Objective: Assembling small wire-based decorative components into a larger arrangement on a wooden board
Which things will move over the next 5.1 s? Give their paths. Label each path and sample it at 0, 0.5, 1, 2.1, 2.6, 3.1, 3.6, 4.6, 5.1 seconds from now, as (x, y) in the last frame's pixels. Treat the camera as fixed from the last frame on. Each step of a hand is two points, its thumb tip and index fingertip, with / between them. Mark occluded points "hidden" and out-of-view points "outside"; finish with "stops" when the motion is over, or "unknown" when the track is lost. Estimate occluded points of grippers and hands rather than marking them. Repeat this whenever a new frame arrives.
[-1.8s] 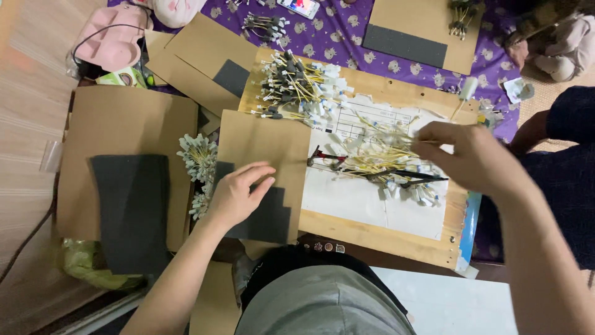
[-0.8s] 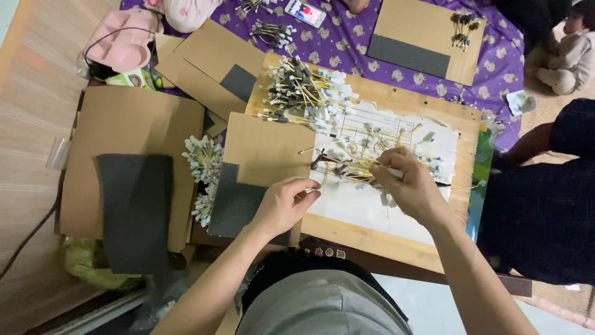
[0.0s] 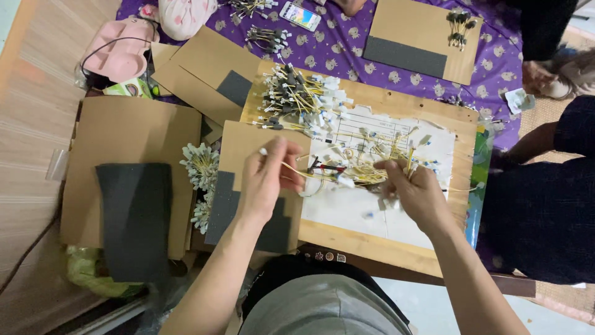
bunch of yellow wires with white connectors: (390, 181) (364, 173) (384, 163) (345, 166) (345, 172) (347, 173) (350, 175) (366, 182) (365, 181)
yellow wire with white connectors: hidden hidden hidden hidden hidden (333, 174) (336, 175) (320, 175) (318, 180)
small dark gray foam piece: hidden hidden hidden (273, 216) (317, 186) (326, 172) (323, 173) (330, 174) (329, 180)
left hand: (281, 139)/(301, 153) (305, 158)/(307, 159) (330, 128)/(336, 148) (277, 220)/(275, 201) (317, 194)/(307, 188) (328, 176)/(324, 176) (334, 166)/(327, 174) (338, 184)/(331, 160) (329, 194)/(329, 157)
right hand: (385, 165)/(375, 169) (343, 177)/(342, 180) (363, 161)/(359, 157) (329, 170)/(326, 162) (341, 175)/(333, 160) (342, 175)/(332, 158) (342, 176)/(332, 154) (344, 177)/(341, 172) (342, 182)/(340, 179)

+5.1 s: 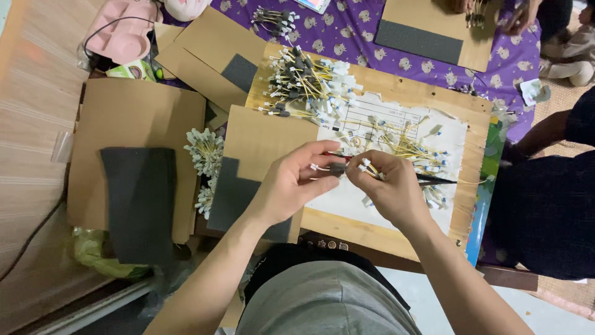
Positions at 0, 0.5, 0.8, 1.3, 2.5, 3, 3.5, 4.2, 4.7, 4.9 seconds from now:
bunch of yellow wires with white connectors: (374, 171) (375, 178) (378, 175) (368, 170) (354, 144) (350, 146) (344, 156) (363, 155) stops
yellow wire with white connectors: (325, 168) (323, 156) (294, 89) hidden hidden hidden hidden hidden hidden hidden
small dark gray foam piece: (337, 168) (312, 158) (296, 87) hidden hidden hidden hidden hidden hidden hidden
small dark gray foam piece: hidden hidden hidden hidden (300, 178) (309, 180) (316, 173) (337, 162) (339, 161) (339, 158)
yellow wire with white connectors: hidden hidden hidden hidden hidden hidden (331, 156) (344, 160) stops
left hand: (337, 183)/(338, 145) (342, 158)/(340, 145) (304, 98)/(304, 74) (233, 177)/(239, 163) (298, 183)/(292, 179) (304, 185)/(296, 182) (316, 180)/(305, 177) (337, 163)/(332, 166) (341, 158)/(341, 180) (339, 162)/(348, 186)
right hand: (350, 171)/(348, 169) (351, 171)/(349, 161) (370, 176)/(351, 163) (361, 179)/(344, 167) (336, 151)/(338, 138) (334, 151)/(340, 141) (331, 159)/(333, 151) (346, 162)/(345, 157) (347, 164)/(347, 158) (344, 158)/(350, 156)

